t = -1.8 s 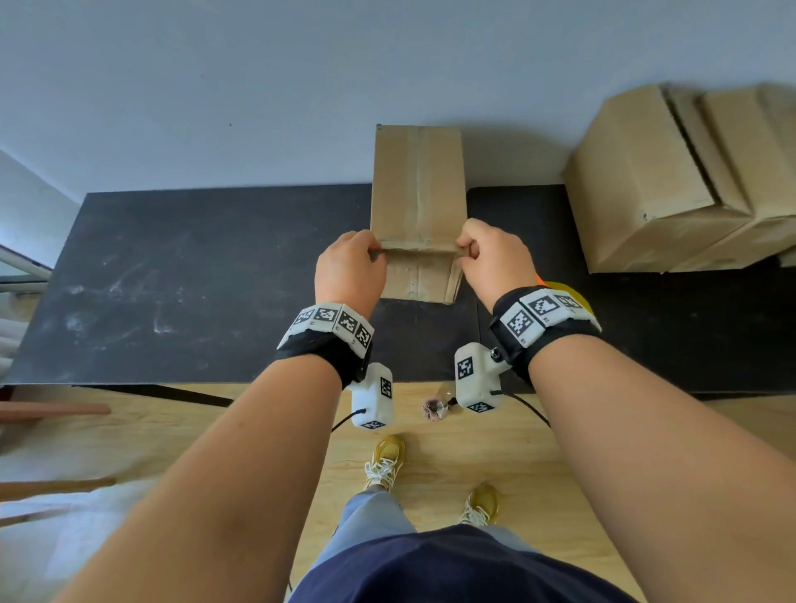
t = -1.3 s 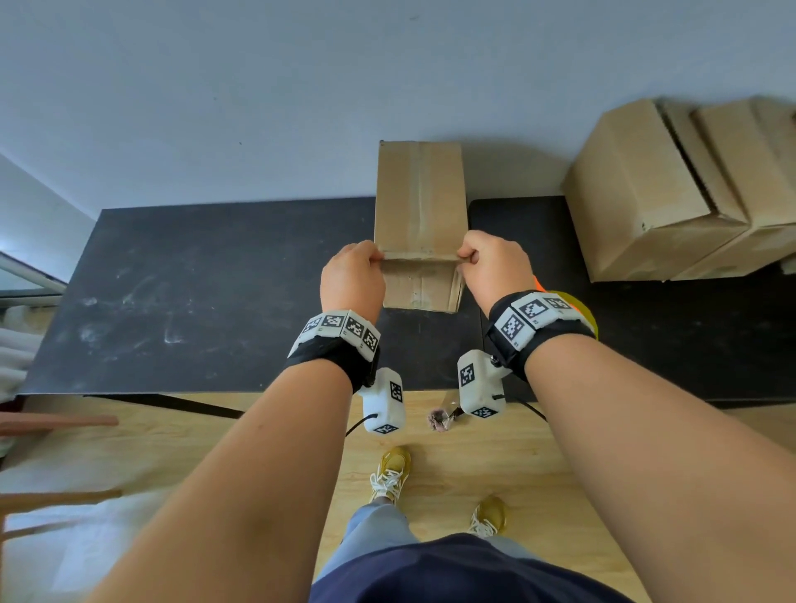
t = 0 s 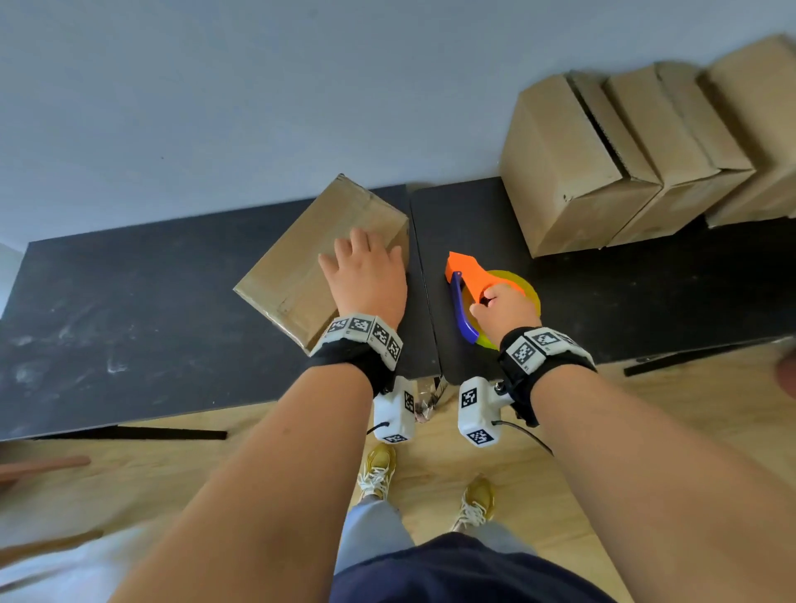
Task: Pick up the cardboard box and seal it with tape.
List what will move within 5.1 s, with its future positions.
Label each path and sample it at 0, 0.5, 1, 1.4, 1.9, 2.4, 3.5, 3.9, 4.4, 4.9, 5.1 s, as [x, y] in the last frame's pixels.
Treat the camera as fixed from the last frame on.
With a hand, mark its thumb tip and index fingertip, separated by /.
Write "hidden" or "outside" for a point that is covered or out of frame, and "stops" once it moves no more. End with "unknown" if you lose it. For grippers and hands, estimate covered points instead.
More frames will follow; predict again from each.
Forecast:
small cardboard box: [323, 264] [322, 259] [320, 263] [309, 285] [314, 300] [314, 300] [314, 300] [314, 300] [328, 286] [307, 281] [304, 281]
orange and purple tape dispenser: [490, 298] [488, 294] [478, 285] [471, 278] [452, 278] [455, 277] [447, 288] [438, 284] stops
left hand: [392, 250]/[372, 248] [386, 247]/[369, 253] [386, 260]/[370, 245] [361, 257]/[361, 261] [387, 201]/[388, 227] [399, 220]/[387, 230] [334, 172]/[324, 193] [342, 182]/[337, 198] [329, 195]/[333, 201] [346, 195]/[348, 198] [357, 217]/[365, 222]
right hand: [476, 306]/[483, 304] [458, 328]/[480, 314] [465, 282]/[474, 295] [460, 233]/[476, 265] [436, 253]/[451, 270] [446, 248]/[454, 266] [433, 244]/[453, 270] [425, 244]/[450, 267] [424, 242]/[449, 265] stops

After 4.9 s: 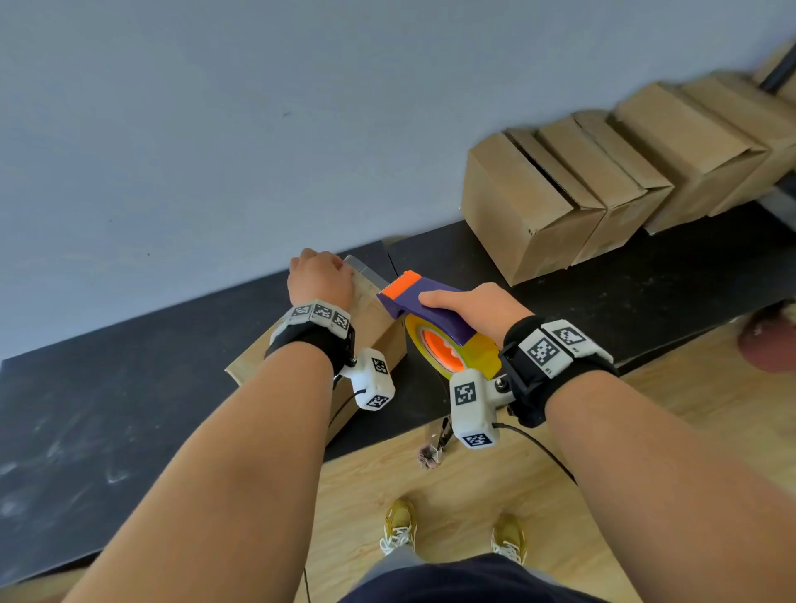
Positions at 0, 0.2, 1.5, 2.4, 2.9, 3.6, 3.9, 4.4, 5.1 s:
small cardboard box: [321, 348] [319, 348] [331, 351] [332, 350] [329, 347] [328, 339] [328, 346] [332, 360] [327, 328]
orange and purple tape dispenser: [438, 327] [441, 330] [477, 366] [486, 390] [472, 317] [465, 325] [464, 332] [454, 355] [454, 355]
left hand: [339, 262]/[339, 263] [352, 279]/[359, 282] [385, 298]/[351, 270] [385, 295]/[351, 269] [384, 296]/[351, 271] [380, 295]/[355, 282] [409, 312]/[361, 285] [395, 324]/[380, 313] [330, 372]/[352, 345]
right hand: [422, 293]/[447, 307] [421, 292]/[444, 304] [443, 336]/[464, 347] [447, 372]/[481, 374] [453, 311]/[483, 326] [430, 348]/[456, 345] [462, 324]/[470, 322] [467, 299]/[467, 289] [412, 289]/[395, 269]

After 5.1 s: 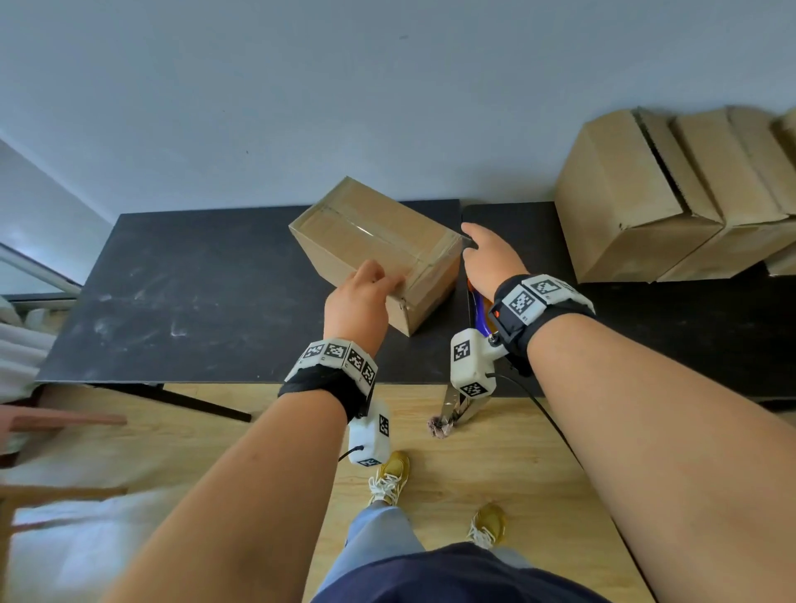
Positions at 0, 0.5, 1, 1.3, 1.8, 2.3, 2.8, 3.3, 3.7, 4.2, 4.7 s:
small cardboard box: [378, 252] [399, 234] [400, 235] [399, 235] [399, 235] [401, 234] [400, 234] [401, 234] [398, 233] [378, 237] [316, 224]
left hand: [370, 300]/[398, 281] [349, 261]/[365, 254] [349, 270]/[361, 258] [353, 268]/[361, 254] [363, 269]/[365, 255] [361, 267]/[362, 262] [364, 268]/[362, 259] [402, 268]/[360, 272] [403, 266]/[360, 270] [336, 283]/[338, 260] [241, 263]/[255, 239]
right hand: [473, 247]/[462, 223] [466, 262]/[444, 257] [455, 259]/[436, 245] [451, 262]/[437, 247] [445, 259]/[437, 245] [446, 262]/[439, 253] [406, 267]/[431, 247] [431, 268]/[439, 258] [444, 262]/[439, 259] [428, 266]/[415, 246] [337, 246]/[333, 231]

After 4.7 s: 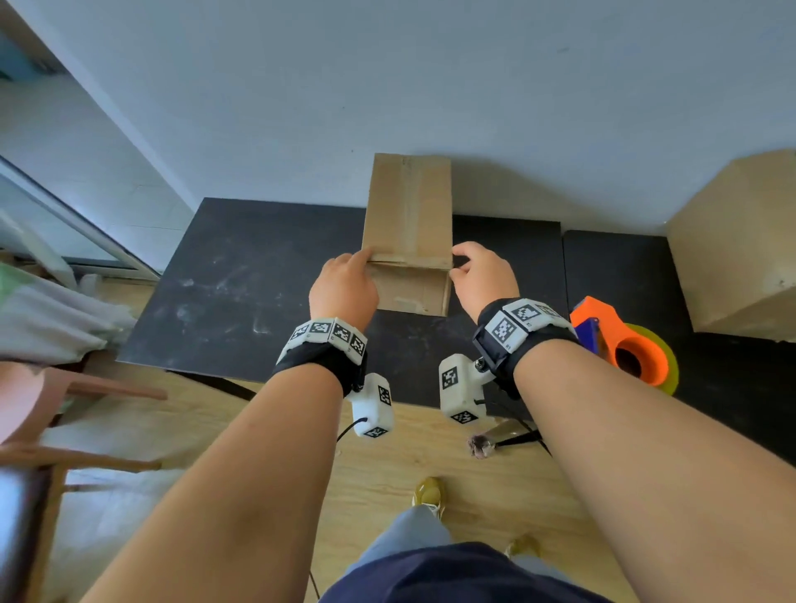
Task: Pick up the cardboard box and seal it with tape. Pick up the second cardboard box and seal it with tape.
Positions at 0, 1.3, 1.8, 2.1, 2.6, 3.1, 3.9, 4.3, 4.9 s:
small cardboard box: [409, 233] [385, 230] stops
orange and purple tape dispenser: [624, 346] [619, 347] [678, 352] [769, 363] outside outside outside outside outside
small cardboard box: [740, 246] [740, 246] [740, 246] [740, 246] [731, 236] [671, 243] [638, 267] [622, 303] [622, 303]
left hand: [356, 273]/[369, 249] [556, 331]/[565, 319] [618, 315]/[626, 301] [707, 309]/[716, 288] outside [773, 300]/outside outside outside [770, 189]/[783, 197]
right hand: [457, 266]/[451, 248] [586, 371]/[606, 367] [712, 332]/[713, 351] outside outside outside outside outside outside

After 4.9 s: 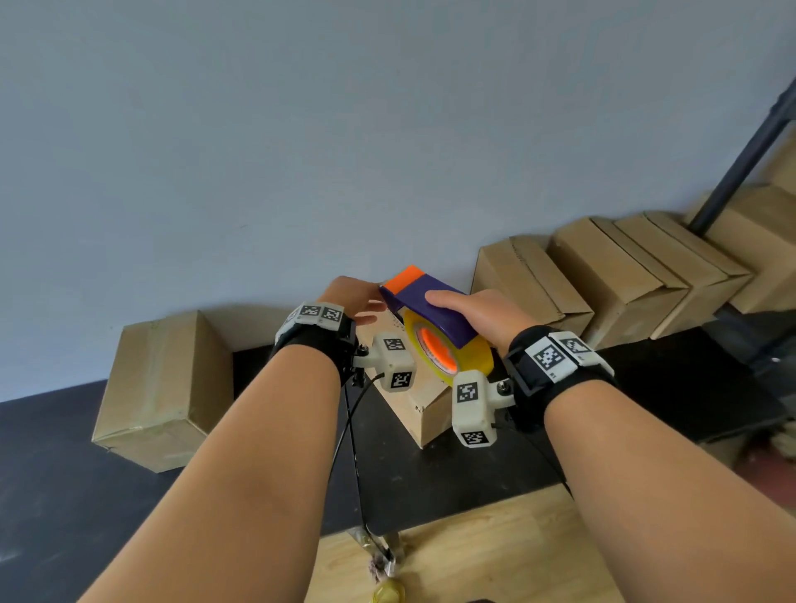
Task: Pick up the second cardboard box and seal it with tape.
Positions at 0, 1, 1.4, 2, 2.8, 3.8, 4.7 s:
orange and purple tape dispenser: [435, 324] [420, 326] [412, 324] [412, 322] [410, 322] [461, 369] [465, 373]
left hand: [384, 293]/[390, 298] [352, 264]/[352, 272] [365, 287]/[356, 295] [365, 306]/[370, 305] [366, 317]/[387, 304] [376, 323]/[374, 296] [401, 321]/[403, 306]
right hand: [424, 297]/[436, 317] [405, 296]/[426, 314] [398, 294]/[417, 309] [398, 295]/[415, 308] [396, 293]/[404, 305] [440, 338]/[461, 355] [445, 337]/[457, 354]

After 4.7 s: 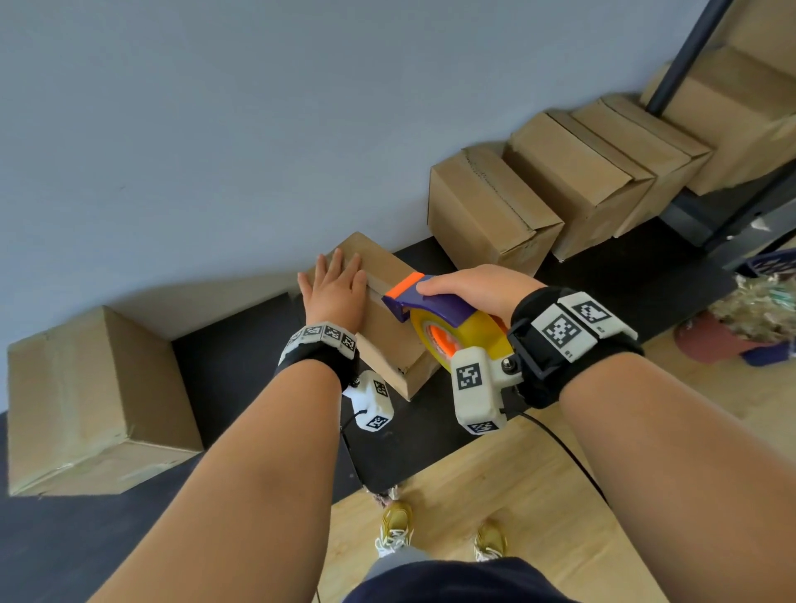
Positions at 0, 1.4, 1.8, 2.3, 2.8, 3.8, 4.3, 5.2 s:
orange and purple tape dispenser: [445, 323] [485, 359] [482, 353] [491, 355] [511, 372] [479, 365] [507, 375] [521, 326]
small cardboard box: [379, 313] [384, 308] [383, 309] [386, 313] [390, 312] [389, 307] [389, 309] [398, 335]
left hand: [358, 271]/[357, 252] [374, 301]/[370, 274] [410, 352]/[389, 296] [420, 338]/[404, 295] [417, 337]/[404, 296] [429, 320]/[406, 291] [434, 316]/[406, 305] [434, 336]/[396, 320]
right hand: [415, 287]/[432, 303] [461, 341]/[486, 351] [462, 335]/[484, 342] [475, 338]/[493, 340] [496, 353]/[513, 361] [462, 342]/[477, 352] [488, 350]/[508, 364] [511, 296]/[521, 310]

